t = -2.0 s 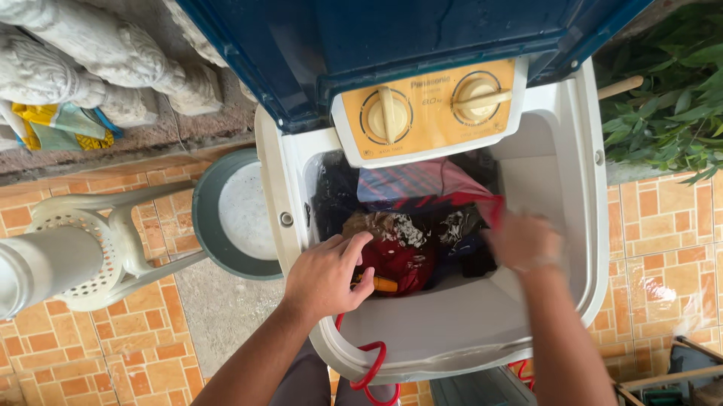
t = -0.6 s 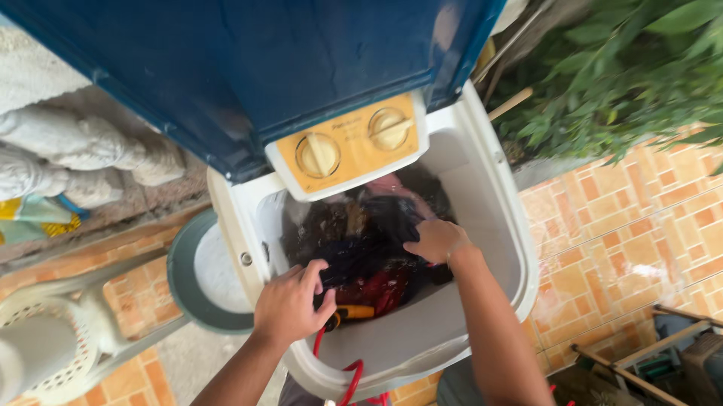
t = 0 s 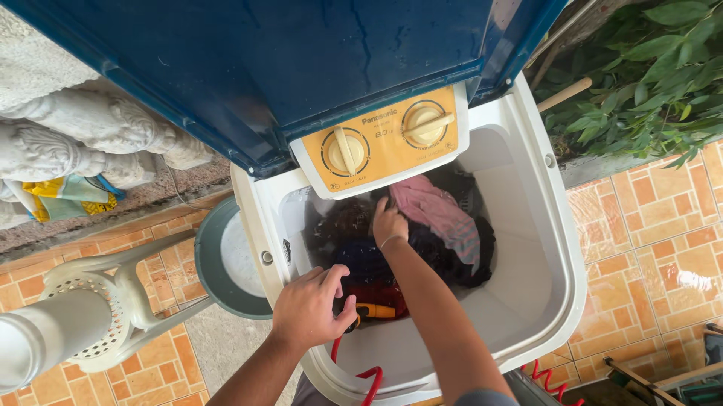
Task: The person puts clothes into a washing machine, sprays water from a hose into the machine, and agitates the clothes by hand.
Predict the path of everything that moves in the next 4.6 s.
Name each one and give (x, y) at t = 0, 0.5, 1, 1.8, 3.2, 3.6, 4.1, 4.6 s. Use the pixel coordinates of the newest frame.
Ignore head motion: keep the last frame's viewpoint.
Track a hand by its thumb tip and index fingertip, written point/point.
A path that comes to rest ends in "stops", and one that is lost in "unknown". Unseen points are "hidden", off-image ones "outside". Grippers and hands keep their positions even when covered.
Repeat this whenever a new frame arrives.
pink and blue striped garment: (441, 217) (441, 217) (441, 217) (425, 217) (333, 234) (333, 234) (333, 234) (337, 221)
brown garment: (377, 224) (377, 224) (378, 214) (357, 231) (417, 245) (434, 214) (454, 193) (447, 187)
gray striped garment: hidden hidden hidden hidden (394, 231) (394, 231) (394, 231) (373, 256)
navy garment with blue tag: (364, 255) (403, 263) (408, 278) stops
left hand: (351, 298)/(344, 277) (350, 293)/(342, 272) (351, 299)/(342, 285) (347, 297)/(340, 285) (346, 288)/(339, 273) (384, 247)/(387, 228) (387, 224)/(392, 219) (349, 267)/(341, 247)
right hand: (380, 218)/(388, 194) (374, 306)/(390, 297) (366, 236)/(395, 219) (386, 209)/(406, 192) (440, 274)/(440, 262) (445, 232)/(463, 214) (460, 218)/(477, 216) (461, 216)/(471, 212)

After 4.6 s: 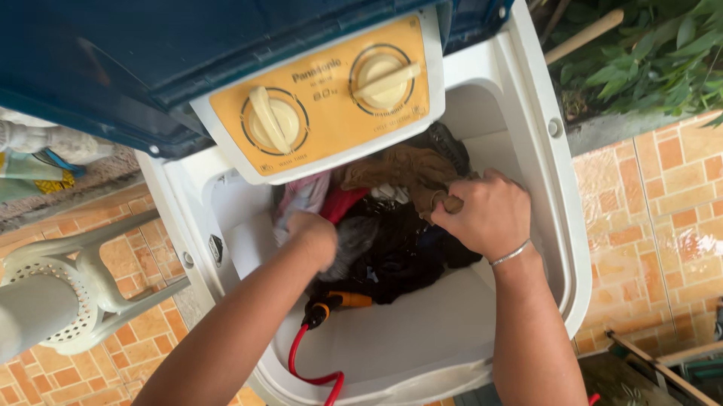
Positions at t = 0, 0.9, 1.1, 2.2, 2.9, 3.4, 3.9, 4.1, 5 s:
red garment: (342, 202) (342, 202) (342, 202) (344, 180) (323, 206) (380, 232) (361, 237) (348, 191) (310, 189)
brown garment: (409, 175) (433, 198) (429, 194) (447, 205) (446, 205) (479, 228) (464, 217) (466, 213) (444, 214)
gray striped garment: (352, 240) hidden hidden hidden hidden hidden hidden hidden (356, 222)
left hand: (318, 256)/(311, 233) (392, 192)/(410, 172) (374, 180)/(387, 155) (356, 200)/(360, 179) (356, 201)/(335, 178) (365, 268)/(359, 252) (312, 233)/(308, 213) (325, 203)/(314, 186) (344, 237)/(344, 231)
right hand: (442, 203)/(454, 197) (434, 259)/(445, 231) (431, 258)/(450, 233) (421, 256)/(447, 225) (415, 255)/(442, 226) (409, 271)/(387, 198) (417, 257)/(415, 202) (418, 259)/(419, 210) (421, 260)/(432, 219)

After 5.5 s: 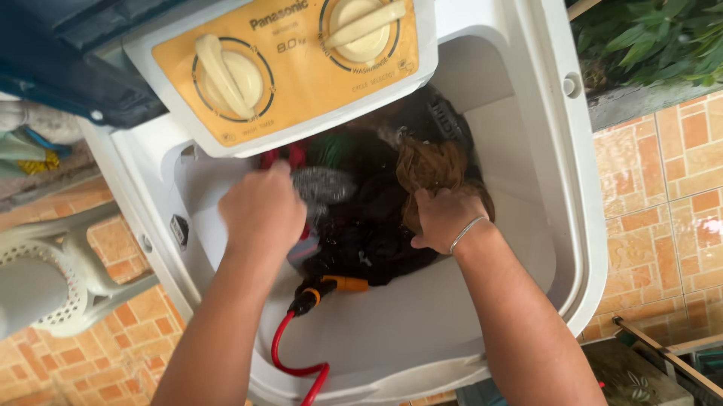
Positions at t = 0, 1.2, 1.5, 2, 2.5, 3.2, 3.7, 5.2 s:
brown garment: (434, 175) (435, 194) stops
gray striped garment: (321, 186) (346, 160) (346, 160) (336, 171) (321, 159) (318, 172) (316, 182) (316, 182)
large black garment: (367, 214) (378, 202) (364, 217) (365, 215) (381, 214) (379, 229) (467, 341) (433, 173)
dark green garment: (331, 150) (331, 150) (331, 150) (331, 150) (331, 150) (331, 150) (310, 200) (279, 231)
left hand: (290, 192)/(283, 176) (384, 226)/(378, 183) (354, 242)/(370, 193) (318, 194)/(332, 168) (294, 153)/(294, 140) (339, 206)/(350, 193) (286, 199)/(273, 180) (269, 287)/(258, 284)
right hand: (414, 244)/(428, 198) (398, 215)/(388, 183) (385, 237)/(377, 217) (398, 280)/(395, 240) (396, 301)/(408, 279) (365, 306)/(373, 299) (533, 373)/outside (418, 201)/(403, 176)

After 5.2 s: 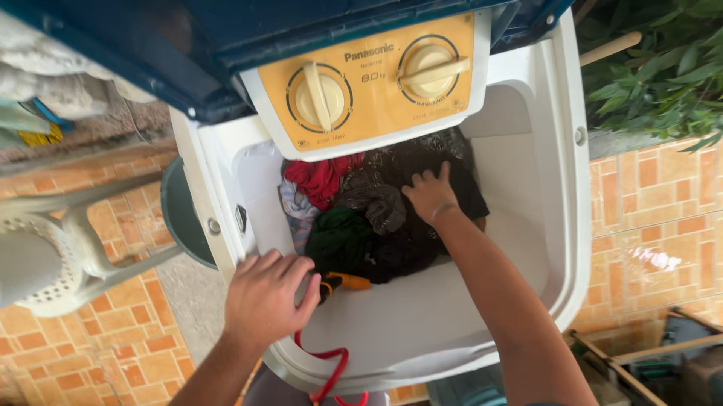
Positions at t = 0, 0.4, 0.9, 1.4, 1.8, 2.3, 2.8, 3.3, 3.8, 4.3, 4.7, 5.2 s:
pink and blue striped garment: (297, 211) (297, 211) (297, 211) (297, 211) (297, 211) (279, 205) (305, 222) (241, 215) stops
red garment: (321, 177) (321, 177) (321, 177) (321, 177) (321, 177) (321, 177) (321, 177) (324, 170) (443, 172) (443, 187) stops
gray striped garment: (373, 197) (373, 197) (373, 197) (373, 197) (373, 197) (373, 197) (373, 197) (373, 197) (373, 197) (356, 222) (298, 241) (414, 253)
large black garment: (441, 186) (425, 184) (411, 155) stops
left hand: (315, 274)/(305, 271) (312, 271)/(302, 271) (314, 272)/(301, 269) (315, 274)/(302, 268) (313, 275)/(300, 270) (310, 270)/(298, 268) (310, 277)/(296, 277) (308, 275)/(294, 278) (311, 278)/(295, 280) (311, 277)/(297, 276) (311, 276)/(298, 268) (331, 241)/(331, 213)
right hand: (423, 210)/(411, 186) (430, 157)/(440, 134) (366, 228)/(351, 213) (382, 240)/(372, 232) (308, 287)/(297, 267) (313, 239)/(308, 224) (414, 272)/(399, 259) (340, 195)/(333, 188) (439, 217)/(439, 198) (376, 242)/(371, 227) (335, 258)/(340, 248) (481, 260)/(491, 218)

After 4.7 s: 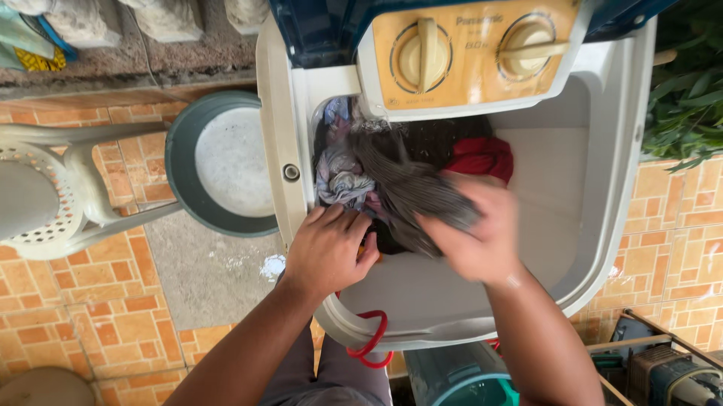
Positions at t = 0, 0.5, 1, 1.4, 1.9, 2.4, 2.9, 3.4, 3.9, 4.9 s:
red garment: (482, 161) (482, 161) (482, 161) (482, 161) (482, 161) (474, 188) (470, 274) (373, 169) (379, 152) (364, 148)
gray striped garment: (416, 192) (493, 222) (345, 122) (408, 137) (408, 137) (408, 137) (408, 137) (408, 137) hidden hidden
dark green garment: hidden hidden (443, 237) (437, 242) (444, 209) (385, 158) (398, 177) (398, 177) hidden hidden
small black garment: hidden hidden hidden hidden hidden (444, 234) (422, 221) (410, 213) (394, 213) (425, 179)
left hand: (371, 238)/(359, 229) (403, 205)/(406, 179) (363, 168)/(350, 127) (404, 241)/(407, 183) (430, 219)/(419, 211) (400, 200)/(371, 193) (450, 274)/(467, 243) (358, 207)/(359, 186) (375, 194)/(374, 187) (405, 211)/(402, 181)
right hand: (424, 217)/(431, 208) (550, 233)/(556, 198) (420, 227)/(420, 205) (438, 249)/(436, 248) (462, 181)/(456, 167) (468, 223)/(467, 216) (481, 264)/(477, 257) (424, 200)/(429, 195) (406, 199)/(406, 198) (456, 193)/(448, 180)

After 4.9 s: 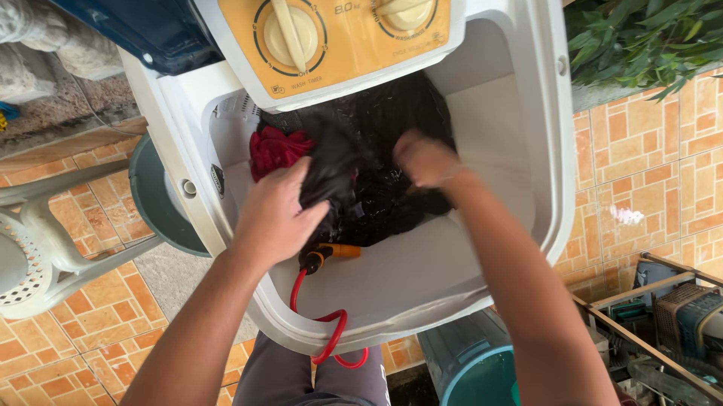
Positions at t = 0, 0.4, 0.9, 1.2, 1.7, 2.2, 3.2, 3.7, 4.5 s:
brown garment: (435, 165) (435, 165) (435, 165) (435, 165) (435, 165) (435, 165) (437, 146) (438, 162) (412, 182)
small black garment: (332, 167) (302, 149) (316, 161) (316, 161) hidden hidden hidden hidden hidden
navy garment with blue tag: (373, 214) (360, 216) (346, 247) (352, 225) (330, 187) (286, 146) (304, 157) stops
pale beige cloth: hidden hidden hidden hidden hidden (379, 121) (379, 121) (379, 121) (377, 141)
left hand: (326, 205)/(317, 174) (306, 199)/(288, 165) (319, 265)/(339, 180) (335, 260)/(340, 223) (327, 230)/(316, 198) (304, 195)/(291, 134) (408, 164)/(425, 134) (400, 182)/(396, 173) (366, 169)/(353, 158)
right hand: (407, 172)/(397, 161) (383, 210)/(378, 199) (365, 265)/(366, 246) (385, 213)/(377, 194) (401, 172)/(399, 160) (364, 223)/(370, 215) (472, 234)/(479, 227) (460, 249)/(474, 234) (449, 258)/(458, 240)

